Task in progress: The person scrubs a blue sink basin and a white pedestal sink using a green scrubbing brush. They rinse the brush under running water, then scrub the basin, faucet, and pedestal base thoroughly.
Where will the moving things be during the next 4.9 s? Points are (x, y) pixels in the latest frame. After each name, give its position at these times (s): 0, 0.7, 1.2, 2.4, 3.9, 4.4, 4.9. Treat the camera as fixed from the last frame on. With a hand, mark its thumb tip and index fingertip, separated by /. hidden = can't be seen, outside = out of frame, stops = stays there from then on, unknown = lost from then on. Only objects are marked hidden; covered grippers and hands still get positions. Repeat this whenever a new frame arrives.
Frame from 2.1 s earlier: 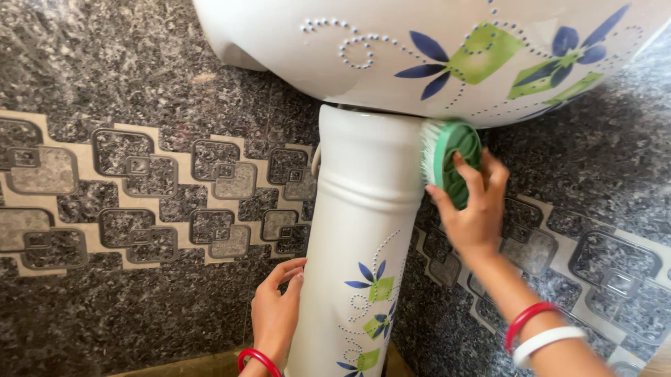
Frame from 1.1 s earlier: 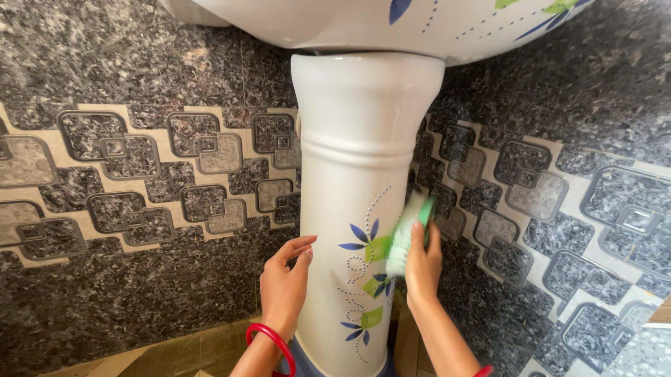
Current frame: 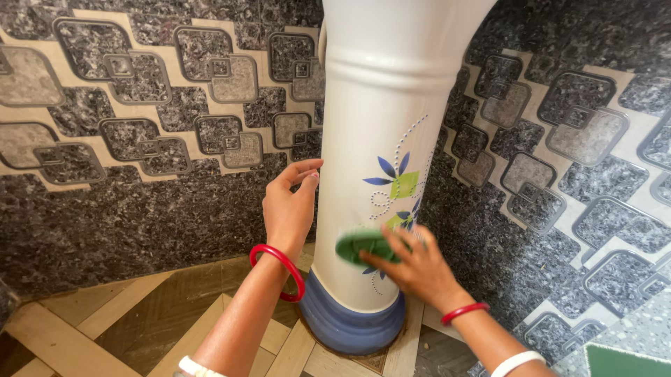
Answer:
green scrubbing brush: (371, 248) (351, 209) (336, 266) (402, 261) (447, 161) (391, 307) (437, 185)
left hand: (311, 177)/(318, 164) (309, 178)/(312, 163) (290, 161)/(296, 146) (324, 184)/(330, 173) stops
right hand: (388, 264)/(361, 253) (363, 230)/(336, 212) (359, 279)/(331, 261) (402, 251)/(419, 255) (432, 171)/(468, 161) (395, 289)/(406, 294) (425, 194)/(457, 180)

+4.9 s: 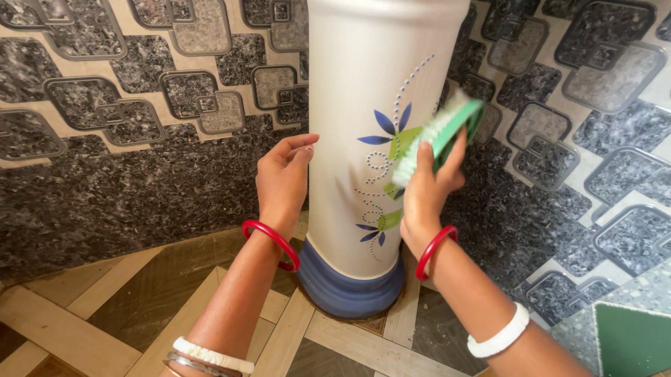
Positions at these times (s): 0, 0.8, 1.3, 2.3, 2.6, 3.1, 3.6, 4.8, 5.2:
green scrubbing brush: (438, 139) (380, 289) (363, 293) (340, 273) (336, 279) (305, 257) (350, 290) (346, 292) (348, 286)
left hand: (307, 149)/(315, 138) (283, 224)/(287, 219) (298, 243)/(293, 237) (324, 289)/(335, 247) (314, 282)/(323, 237) (295, 280)/(295, 249) (287, 272)/(286, 235) (285, 285)/(281, 254) (284, 287)/(279, 261)
right hand: (425, 150)/(462, 132) (403, 298)/(373, 287) (382, 287)/(356, 276) (347, 292)/(340, 257) (347, 301)/(330, 268) (317, 275)/(307, 259) (370, 300)/(343, 292) (368, 300)/(340, 295) (372, 306)/(341, 290)

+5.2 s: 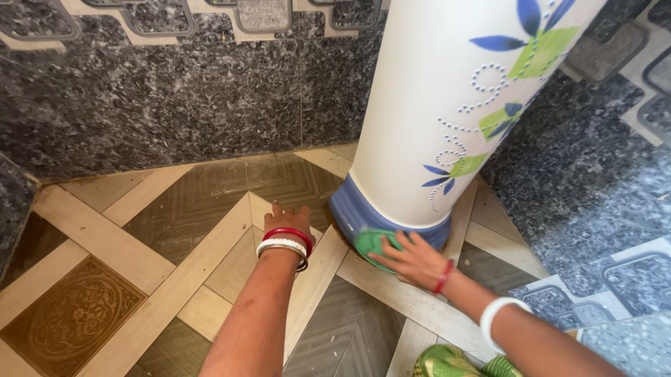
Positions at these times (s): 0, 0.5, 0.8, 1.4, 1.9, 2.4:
green scrubbing brush: (377, 247) (328, 207) (368, 249) (428, 251) (454, 225) (404, 268)
left hand: (308, 236)/(305, 208) (318, 232)/(320, 209) (319, 233)/(316, 215) (315, 246)/(310, 224) stops
right hand: (400, 272)/(370, 250) (338, 230)/(331, 217) (362, 281)/(357, 247) (419, 247)/(444, 245) (455, 215)/(465, 212) (395, 268)/(421, 263)

